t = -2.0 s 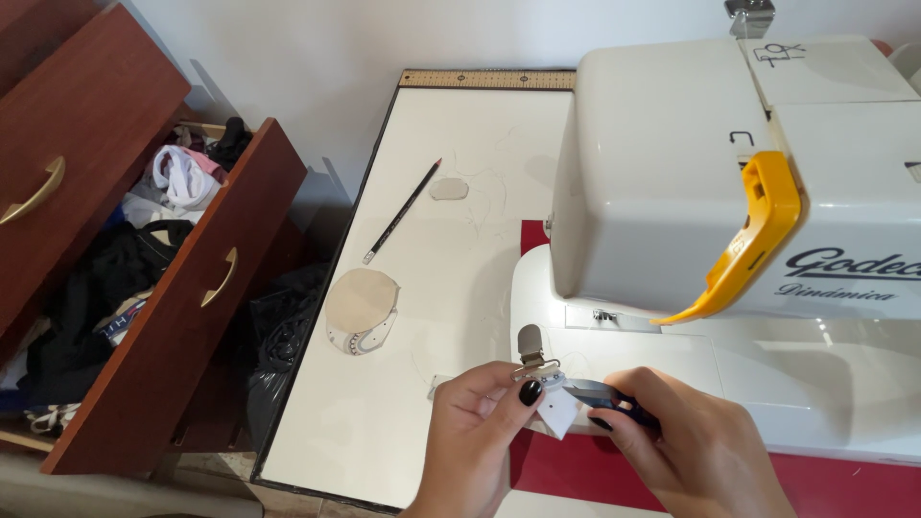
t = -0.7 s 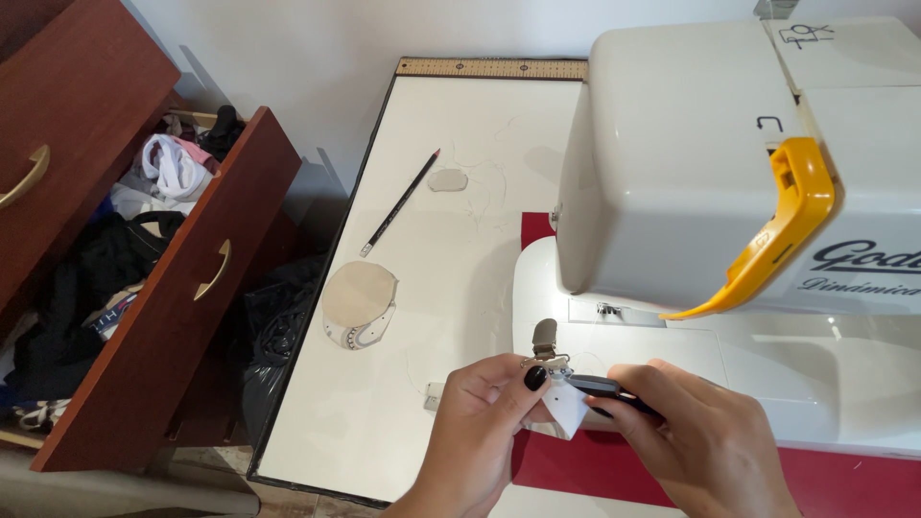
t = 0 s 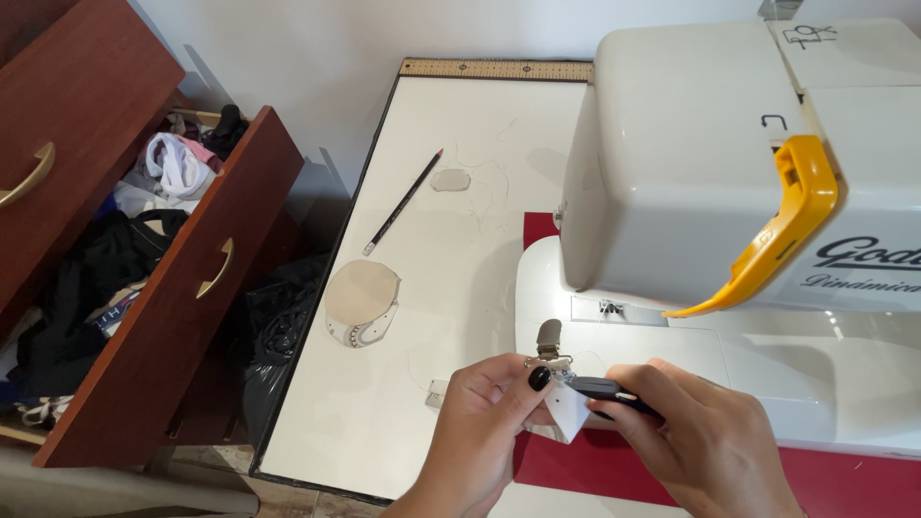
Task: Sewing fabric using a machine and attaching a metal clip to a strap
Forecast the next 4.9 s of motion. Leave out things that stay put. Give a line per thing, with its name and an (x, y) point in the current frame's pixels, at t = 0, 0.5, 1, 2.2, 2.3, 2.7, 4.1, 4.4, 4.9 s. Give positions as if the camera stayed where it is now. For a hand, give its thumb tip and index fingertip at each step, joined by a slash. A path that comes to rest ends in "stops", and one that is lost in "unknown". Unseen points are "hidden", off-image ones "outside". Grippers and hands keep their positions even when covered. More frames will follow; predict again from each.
patterned fabric strap with metal clip: (561, 396) (555, 395) (508, 454) outside outside outside (447, 498) (465, 477) (440, 496)
blue thread snips: (612, 393) (661, 391) (602, 461) outside outside outside outside (581, 504) outside
left hand: (544, 370)/(564, 379) (537, 370)/(558, 376) (498, 436)/(518, 424) outside/(453, 517) outside outside/(476, 502) (463, 487)/(455, 481) (455, 477)/(457, 465) (429, 501)/(424, 485)
right hand: (607, 401)/(612, 393) (643, 413)/(643, 387) (546, 450)/(541, 452) outside outside outside outside/(478, 511) (544, 459)/(515, 458) (468, 495)/(459, 503)

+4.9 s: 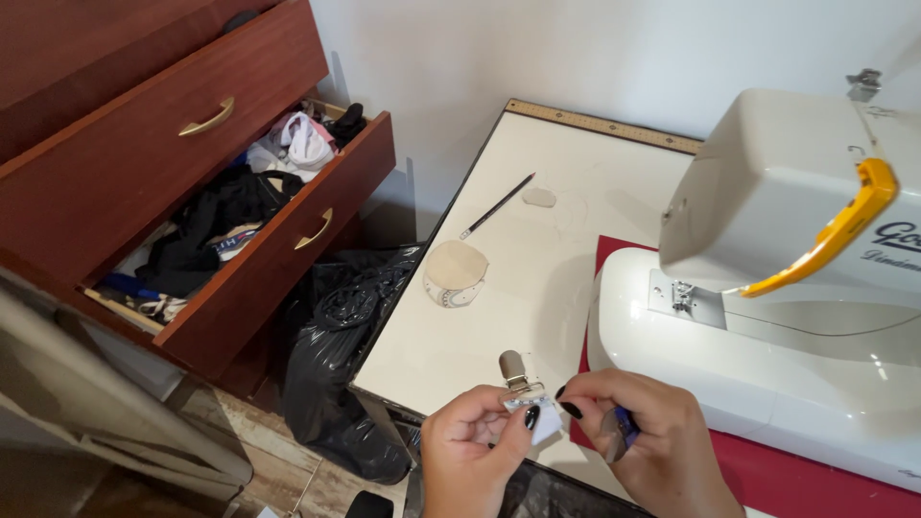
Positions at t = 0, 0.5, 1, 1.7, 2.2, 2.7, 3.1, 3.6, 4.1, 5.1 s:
patterned fabric strap with metal clip: (540, 411) (518, 410) (515, 408) (528, 421) (532, 423) (534, 424) (533, 423) (533, 423) (535, 429) (481, 408)
blue thread snips: (620, 429) (640, 387) (574, 427) (576, 425) (577, 426) (579, 429) (577, 427) (572, 429) (634, 404) (575, 285)
left hand: (531, 412)/(526, 402) (512, 408)/(510, 403) (514, 413)/(528, 405) (530, 430)/(534, 420) (529, 430)/(537, 431) (534, 431)/(537, 436) (534, 422)/(536, 434) (534, 428)/(539, 429) (530, 422)/(540, 423) (471, 408)/(473, 406)
right hand: (578, 401)/(567, 408) (616, 354)/(604, 352) (560, 438)/(577, 410) (573, 435)/(579, 408) (572, 439)/(576, 412) (575, 443)/(578, 415) (574, 439)/(578, 413) (569, 442)/(569, 412) (611, 434)/(607, 395) (566, 298)/(553, 218)

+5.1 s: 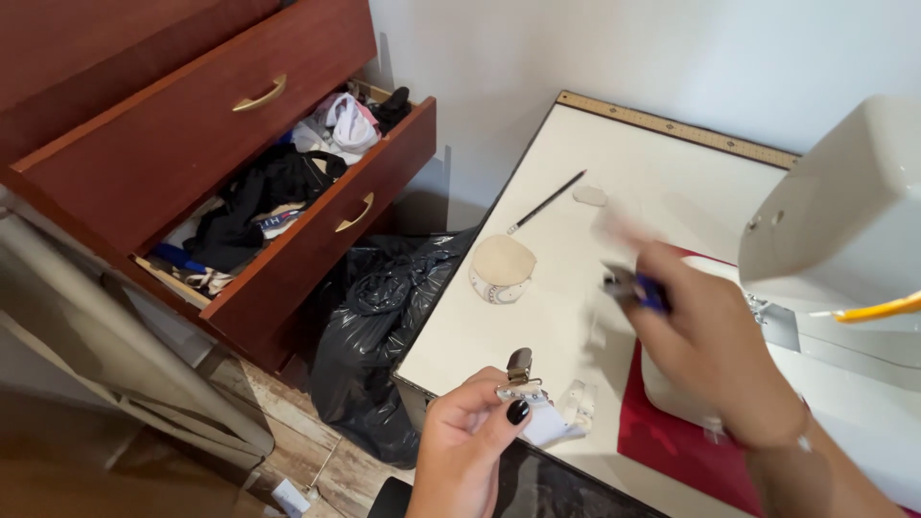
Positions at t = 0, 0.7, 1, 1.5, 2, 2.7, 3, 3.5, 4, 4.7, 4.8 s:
patterned fabric strap with metal clip: (535, 407) (553, 408) (561, 446) (576, 484) (579, 491) (573, 484) (572, 432) (607, 435) (641, 462) (659, 465) (664, 466)
blue thread snips: (643, 289) (649, 391) (655, 448) (663, 504) (663, 517) (657, 396) (639, 459) (672, 453) (720, 456) (719, 454) (755, 449)
left hand: (526, 407)/(527, 404) (545, 407)/(553, 396) (568, 450)/(561, 437) (549, 473)/(572, 476) (550, 472)/(571, 477) (540, 475)/(565, 476) (581, 455)/(570, 455) (575, 407)/(622, 387) (657, 469)/(663, 458) (673, 473)/(669, 463) (668, 474)/(677, 465)
right hand: (631, 302)/(626, 218) (601, 394)/(577, 387) (587, 429)/(584, 431) (607, 471)/(591, 462) (608, 461)/(591, 465) (638, 404)/(644, 317) (576, 482)/(580, 454) (657, 479)/(634, 459) (702, 489)/(676, 469) (705, 480)/(681, 463) (734, 463)/(708, 435)

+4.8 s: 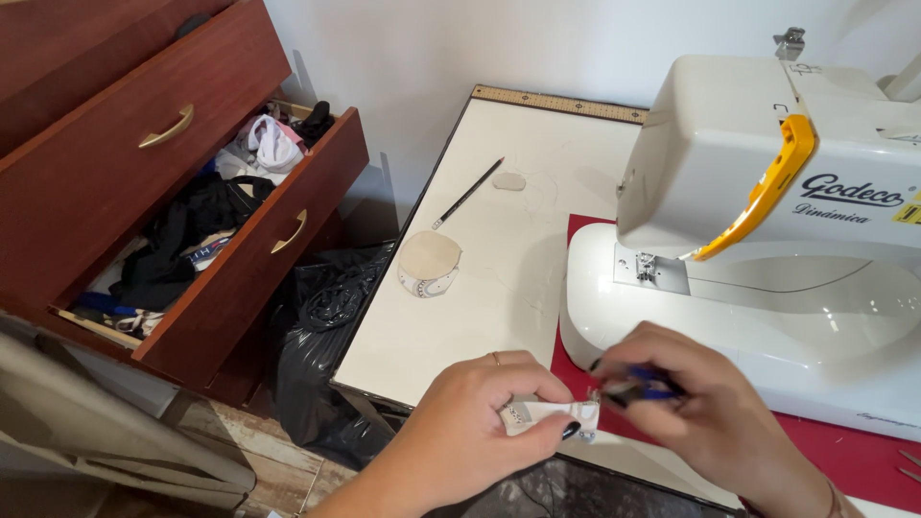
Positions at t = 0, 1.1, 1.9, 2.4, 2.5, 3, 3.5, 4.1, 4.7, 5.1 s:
patterned fabric strap with metal clip: (558, 416) (581, 396) (583, 398) (585, 413) (580, 414) (499, 411) (473, 406) (626, 425) (641, 385) (634, 383)
blue thread snips: (643, 386) (608, 462) (612, 467) (625, 466) (629, 465) (630, 359) (545, 402) (702, 456) (773, 428) (759, 419)
left hand: (561, 422)/(570, 413) (554, 401)/(569, 412) (554, 405)/(568, 415) (551, 411)/(570, 417) (550, 410)/(565, 418) (493, 415)/(505, 411) (458, 408)/(466, 409) (623, 421)/(628, 418) (665, 284)/(604, 254) (629, 280)/(629, 276)
right hand: (629, 403)/(603, 381) (612, 400)/(598, 415) (611, 403)/(601, 414) (611, 408)/(615, 416) (615, 404)/(618, 414) (610, 333)/(590, 293) (491, 403)/(488, 399) (646, 430)/(642, 429) (732, 396)/(733, 402) (717, 388)/(720, 392)

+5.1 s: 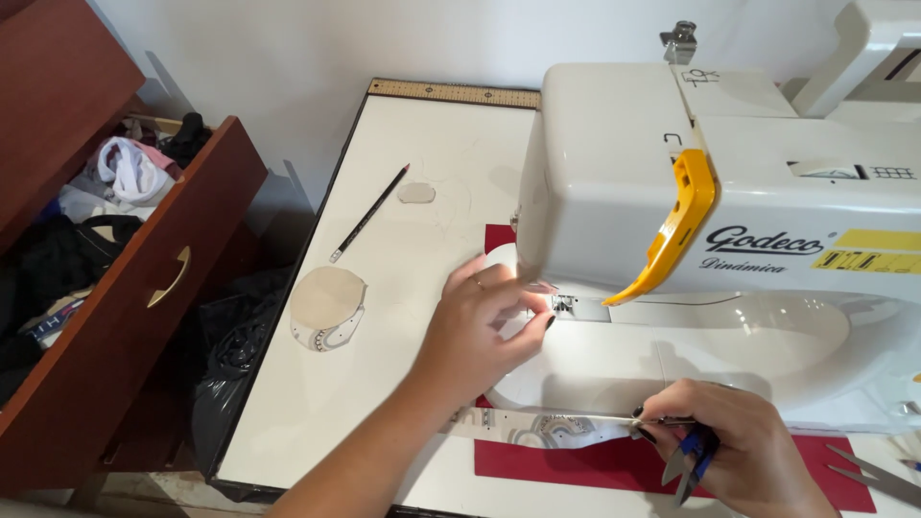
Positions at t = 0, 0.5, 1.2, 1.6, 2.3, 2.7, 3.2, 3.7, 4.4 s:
left hand: (542, 316)/(541, 312) (527, 414)/(513, 414) (541, 314)/(529, 314) (522, 356)/(533, 367) (516, 397)/(514, 407) (528, 397)/(516, 337) (504, 330)/(503, 347) (534, 351)/(541, 365) (539, 367)/(558, 386)

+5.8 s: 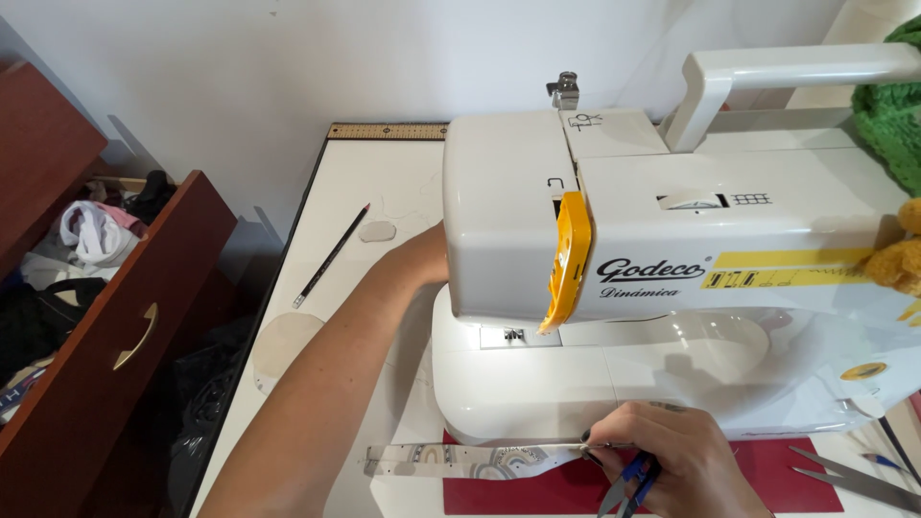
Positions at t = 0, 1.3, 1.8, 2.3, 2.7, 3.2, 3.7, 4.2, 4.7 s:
patterned fabric strap with metal clip: (501, 460) (458, 397) (424, 387) (416, 383) (421, 385) (427, 382) (407, 373) (405, 351) (406, 348)
blue thread snips: (630, 485) (575, 393) (558, 389) (555, 380) (618, 398) (626, 492) (598, 492) stops
left hand: (475, 256)/(491, 257) (383, 406)/(373, 405) (496, 439)/(494, 418) (525, 435)/(502, 412) (522, 430)/(515, 399) (518, 432)/(519, 400) (517, 423)/(508, 380) (519, 413)/(502, 356) (519, 412)/(503, 349)
right hand: (594, 446)/(597, 453) (555, 412)/(548, 395) (534, 397)/(536, 375) (535, 390)/(543, 360) (603, 402)/(578, 363) (613, 493)/(625, 472) (545, 391)/(524, 379) (539, 365)/(524, 348) (549, 364)/(532, 341)

